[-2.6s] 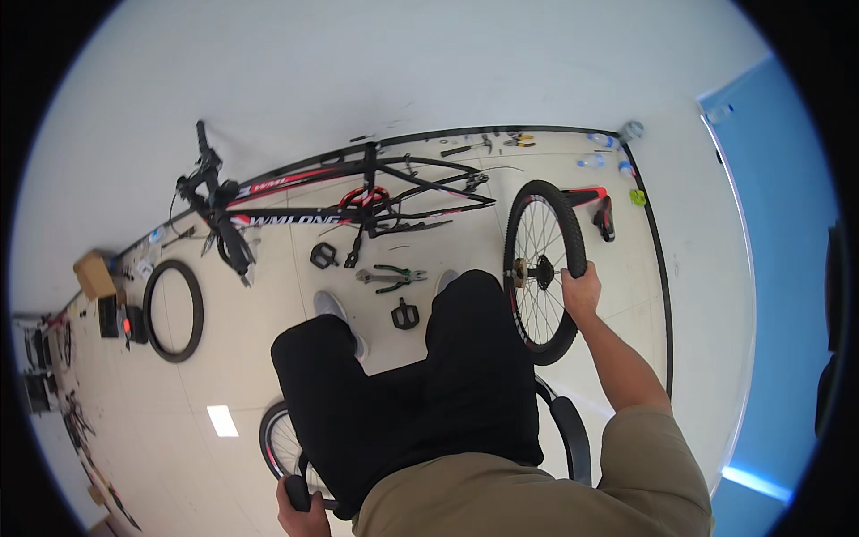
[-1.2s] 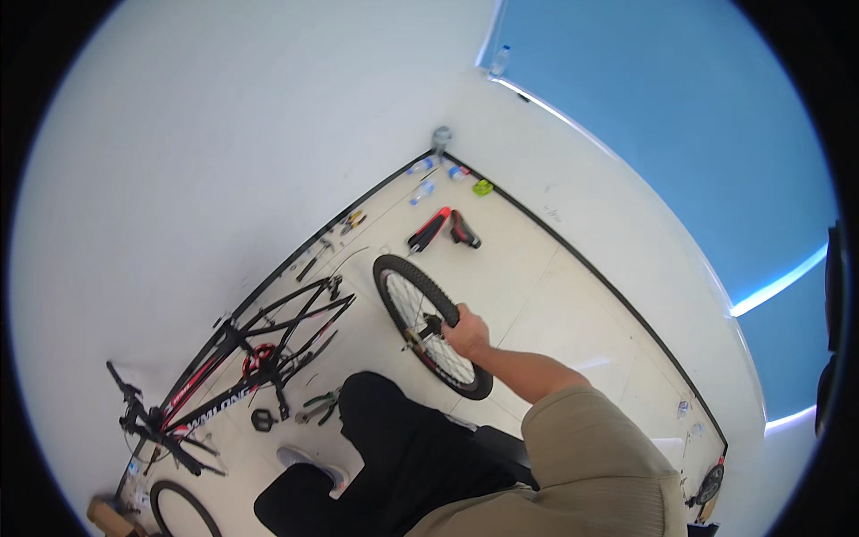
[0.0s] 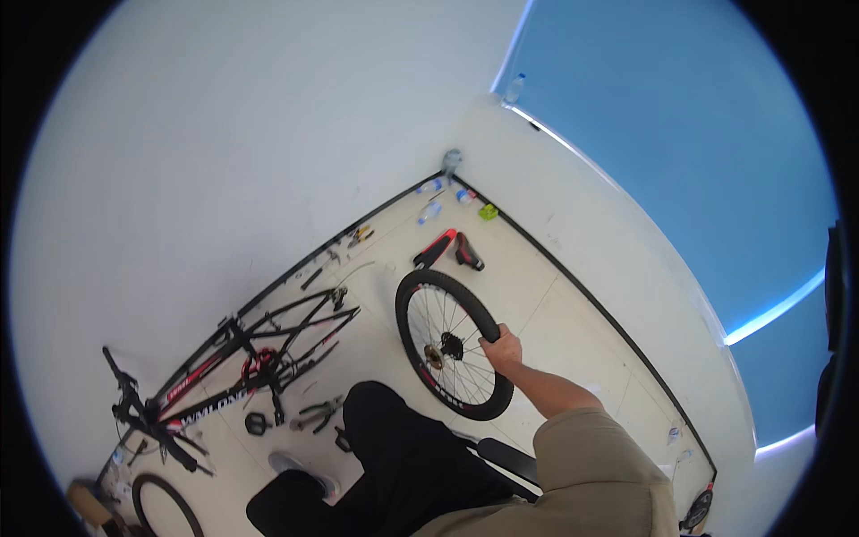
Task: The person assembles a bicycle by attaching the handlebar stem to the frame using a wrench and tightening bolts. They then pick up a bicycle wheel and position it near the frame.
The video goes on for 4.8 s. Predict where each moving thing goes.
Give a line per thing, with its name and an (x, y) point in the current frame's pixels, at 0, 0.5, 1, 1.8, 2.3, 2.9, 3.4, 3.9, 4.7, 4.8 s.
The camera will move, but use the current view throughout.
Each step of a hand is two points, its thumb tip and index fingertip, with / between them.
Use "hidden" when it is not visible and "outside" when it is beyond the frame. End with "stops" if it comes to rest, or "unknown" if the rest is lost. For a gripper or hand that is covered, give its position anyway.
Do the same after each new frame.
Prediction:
black bicycle wheel with gear cassette: (451, 346) (446, 344) (443, 347) (444, 344) (440, 341) (439, 344) (442, 346) (443, 346) (435, 361) (433, 362)
right hand: (481, 338)/(495, 334) (474, 340)/(481, 337) (475, 335)/(480, 332) (479, 332)/(484, 329) (478, 323)/(483, 320) (470, 321)/(475, 319) (468, 319)/(474, 318) (463, 327)/(469, 324) (448, 360)/(452, 357) (442, 366)/(444, 365)

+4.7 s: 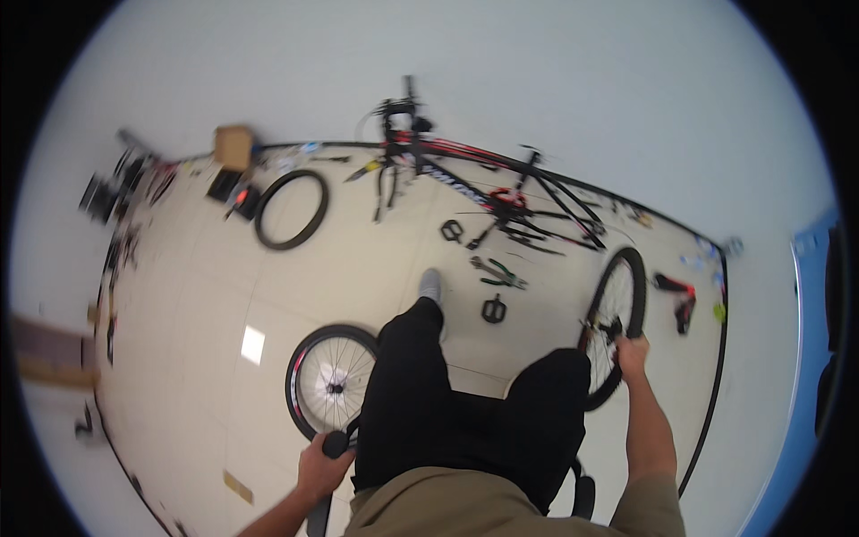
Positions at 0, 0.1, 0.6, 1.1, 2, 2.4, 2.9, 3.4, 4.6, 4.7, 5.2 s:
left hand: (354, 451)/(337, 440) (350, 453)/(336, 444) (341, 454)/(329, 445) (344, 451)/(331, 443) (341, 451)/(330, 443) (336, 452)/(326, 446) (341, 455)/(330, 448) (339, 456)/(328, 450) (336, 451)/(328, 446) stops
right hand: (621, 337)/(624, 339) (614, 336)/(616, 336) (620, 334)/(623, 337) (623, 333)/(626, 335) (634, 330)/(638, 331) (636, 332)/(639, 334) (639, 332)/(643, 336) (640, 331)/(643, 335) (635, 330)/(639, 331) (633, 329)/(636, 329) (623, 329)/(629, 328)

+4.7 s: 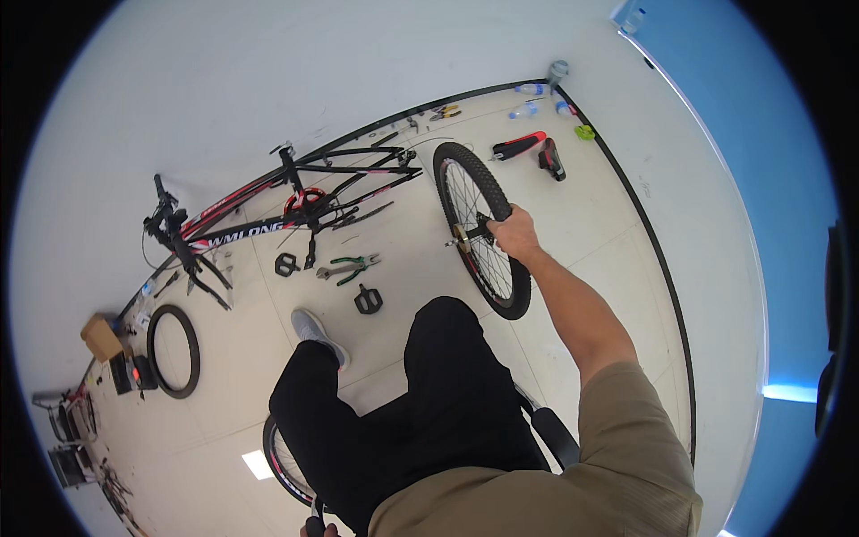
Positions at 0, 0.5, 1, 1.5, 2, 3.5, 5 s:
left hand: (330, 527)/(324, 526) (326, 524)/(322, 525) (332, 524)/(323, 519) (343, 527)/(332, 526) (345, 522)/(331, 519) (342, 516)/(323, 509) (359, 520)/(345, 513)

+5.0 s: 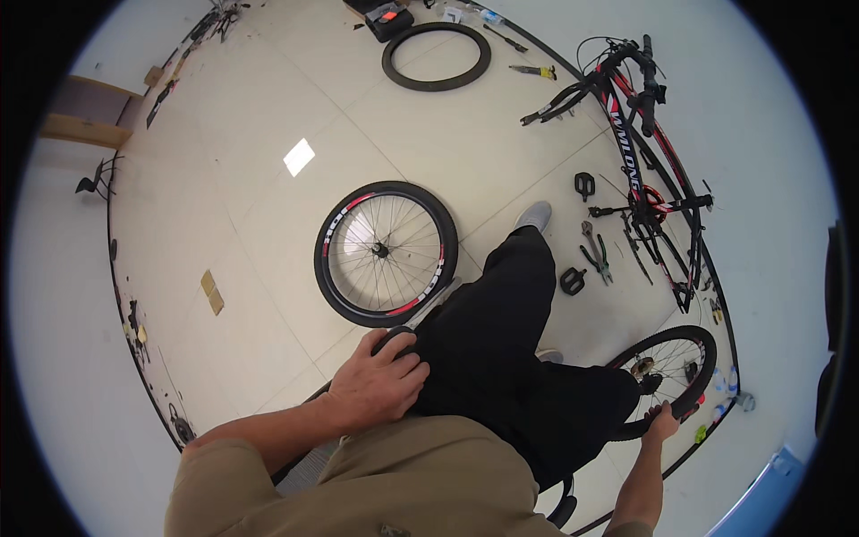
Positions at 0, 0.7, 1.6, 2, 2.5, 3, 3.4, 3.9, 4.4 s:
black bicycle wheel with gear cassette: (652, 383) (646, 377) (656, 335) (627, 261) (590, 257) (589, 277) (590, 280) (576, 261) (584, 267)
left hand: (418, 386)/(423, 370) (410, 391)/(420, 370) (403, 380)/(412, 363) (407, 380)/(417, 362) (510, 281)/(517, 254) (611, 250)/(600, 222) (603, 262)/(604, 235) (597, 265)/(588, 220) (602, 278)/(588, 230)
right hand: (666, 400)/(667, 405) (656, 407)/(656, 412) (664, 366)/(672, 360) (642, 286)/(651, 279) (575, 289)/(585, 283) (566, 283)/(578, 284) (561, 282)/(571, 285) (554, 286)/(566, 285) (552, 301)/(560, 297)

